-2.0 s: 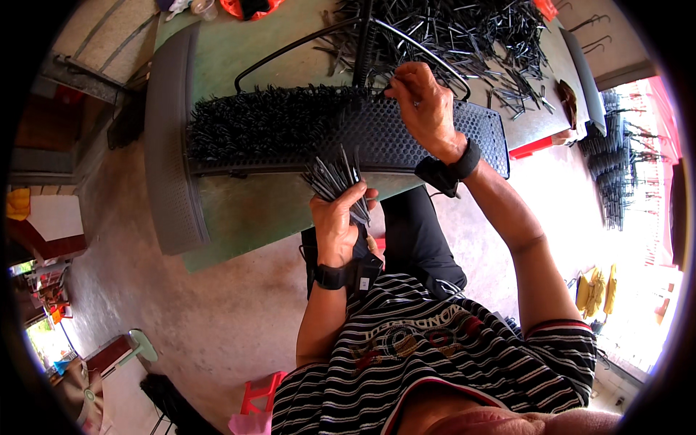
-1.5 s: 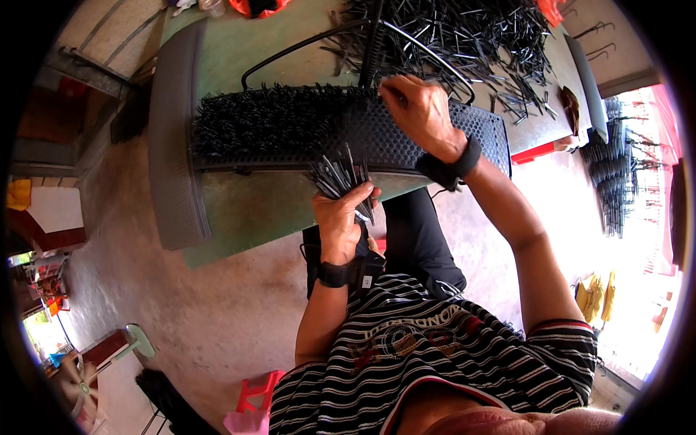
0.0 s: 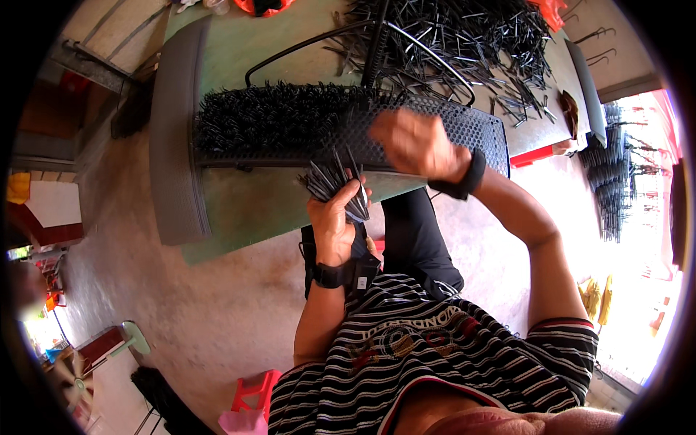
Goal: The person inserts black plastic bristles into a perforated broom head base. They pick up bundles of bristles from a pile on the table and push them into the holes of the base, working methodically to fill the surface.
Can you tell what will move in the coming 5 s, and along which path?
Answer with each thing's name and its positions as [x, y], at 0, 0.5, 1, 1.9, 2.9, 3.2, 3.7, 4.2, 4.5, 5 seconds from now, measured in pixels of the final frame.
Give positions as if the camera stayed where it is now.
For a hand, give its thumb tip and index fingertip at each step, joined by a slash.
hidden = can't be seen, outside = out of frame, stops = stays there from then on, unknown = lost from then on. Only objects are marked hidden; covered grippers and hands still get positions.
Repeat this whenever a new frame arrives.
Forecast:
single black plastic bristle: hidden hidden hidden hidden [376, 156] [384, 95] hidden hidden hidden hidden
single black plastic bristle: hidden hidden hidden hidden hidden hidden hidden [374, 189] [383, 107] hidden
right hand: [391, 144]/[378, 132] [401, 171]/[395, 161] [402, 90]/[402, 73] [405, 94]/[408, 84] [386, 123]/[383, 119] [397, 88]/[398, 79] [373, 117]/[376, 111] [372, 165]/[371, 159] [389, 104]/[397, 88] [369, 98]/[374, 87]

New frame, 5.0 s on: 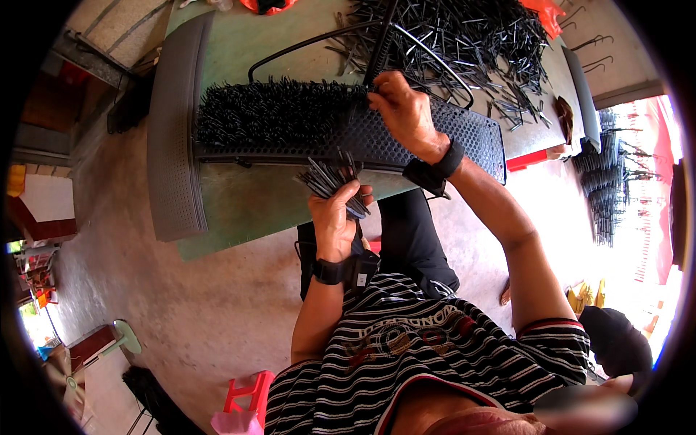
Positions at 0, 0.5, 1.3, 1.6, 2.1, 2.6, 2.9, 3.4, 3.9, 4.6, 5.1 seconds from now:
bundle of black plastic bristles: [335, 182] [339, 181] [327, 186] [325, 186] [331, 182] [324, 186] [322, 186] [328, 184] [309, 191] stops
single black plastic bristle: hidden [373, 162] [367, 98] hidden hidden hidden hidden hidden hidden hidden hidden
single black plastic bristle: hidden hidden hidden hidden hidden hidden hidden hidden hidden [329, 178] [344, 124]
left hand: [357, 182]/[352, 176] [362, 181]/[357, 171] [346, 184]/[343, 178] [344, 183]/[341, 176] [353, 183]/[349, 170] [345, 185]/[343, 177] [346, 185]/[342, 177] [355, 180]/[349, 173] [335, 188]/[325, 177] stops
right hand: [372, 97]/[377, 86] [375, 135]/[377, 132] [370, 97]/[375, 89] [364, 115]/[365, 106] [379, 176]/[368, 167] [370, 103]/[373, 94] [358, 115]/[361, 110] [355, 168]/[356, 162] [367, 129]/[370, 111] [341, 149]/[343, 143] [350, 121]/[354, 110]

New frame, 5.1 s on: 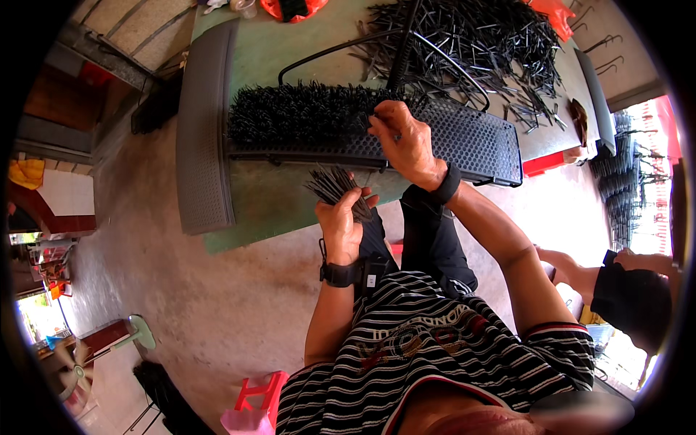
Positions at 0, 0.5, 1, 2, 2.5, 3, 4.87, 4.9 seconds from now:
bundle of black plastic bristles: [338, 189] [344, 190] [343, 191] [339, 189] [342, 189] [366, 177] [378, 180] [378, 180]
left hand: [356, 187]/[352, 177] [366, 188]/[361, 185] [363, 190]/[359, 188] [359, 189]/[355, 180] [364, 190]/[361, 184] [383, 176]/[382, 166] [398, 188]/[398, 180] [398, 188]/[397, 180]
right hand: [374, 121]/[378, 111] [358, 156]/[364, 149] [372, 119]/[377, 107] [369, 130]/[372, 119] [355, 147]/[358, 141] [387, 140]/[384, 144] [438, 92]/[428, 102] [437, 92]/[428, 103]

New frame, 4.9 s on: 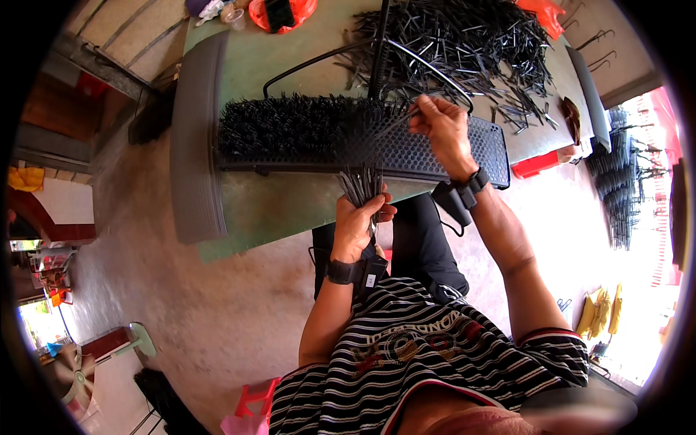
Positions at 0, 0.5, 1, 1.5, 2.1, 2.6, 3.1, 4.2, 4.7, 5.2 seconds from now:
bundle of black plastic bristles: [362, 188] [357, 187] [346, 185] [354, 189] [349, 189] [351, 188] [351, 189] [363, 190] stops
single black plastic bristle: [396, 123] [380, 182] [382, 176] [381, 174] [386, 109] hidden hidden hidden hidden hidden
left hand: [382, 195]/[381, 187] [379, 185]/[374, 178] [368, 181]/[364, 176] [376, 186]/[371, 178] [371, 188]/[363, 181] [375, 188]/[368, 179] [372, 190]/[367, 186] [382, 194]/[382, 189] stops
right hand: [417, 99]/[409, 109] [379, 158]/[377, 157] [387, 155]/[383, 150] [386, 161]/[381, 157] [393, 109]/[394, 98] [378, 151]/[379, 150] [399, 102]/[405, 98] [400, 107]/[401, 102] [372, 148]/[377, 139] [399, 111]/[400, 107]

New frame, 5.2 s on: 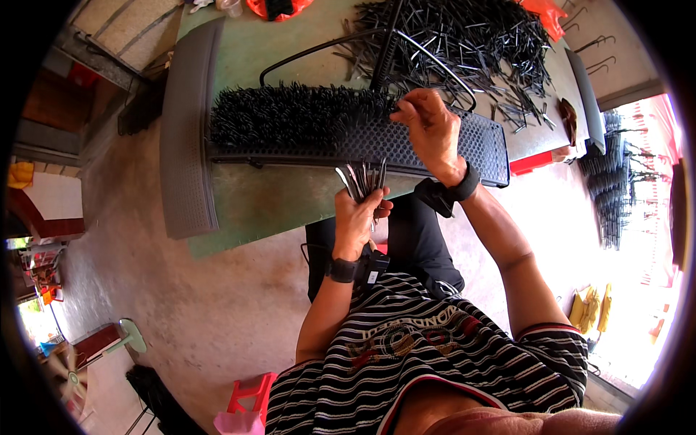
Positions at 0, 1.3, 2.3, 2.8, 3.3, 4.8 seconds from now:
single black plastic bristle: hidden hidden [367, 148] [373, 117] hidden hidden
right hand: [404, 104]/[406, 101] [394, 104]/[397, 99] [380, 117]/[374, 121] [381, 109]/[377, 103] [362, 165]/[366, 159] [353, 168]/[357, 158]

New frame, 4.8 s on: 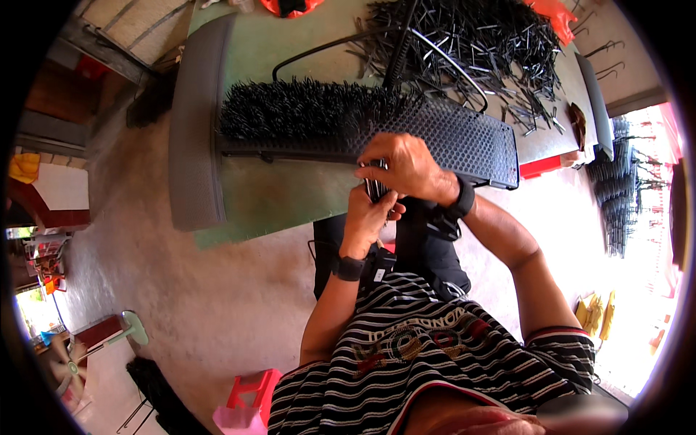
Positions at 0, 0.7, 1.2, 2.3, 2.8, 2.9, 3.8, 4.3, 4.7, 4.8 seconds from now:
bundle of black plastic bristles: [376, 186] [374, 186] [382, 186] [362, 185] [371, 184] [368, 185] [366, 202] [396, 220] [376, 185] [370, 175]
single black plastic bristle: hidden hidden hidden hidden [383, 160] [388, 139] hidden hidden hidden hidden
left hand: [396, 191]/[397, 187] [387, 192]/[389, 187] [396, 192]/[399, 187] [376, 189]/[376, 184] [384, 191]/[384, 184] [381, 191]/[382, 184] [380, 203]/[384, 203] [381, 188]/[409, 210] [381, 177]/[387, 175] [375, 173]/[378, 170]
right hand: [364, 164]/[368, 155] [373, 121]/[373, 114] [374, 155]/[372, 151] [369, 133]/[363, 125] [387, 136]/[390, 142] [395, 117]/[392, 118] [378, 193]/[353, 181] [412, 205]/[406, 193] [373, 201]/[375, 208] [376, 206]/[398, 211]

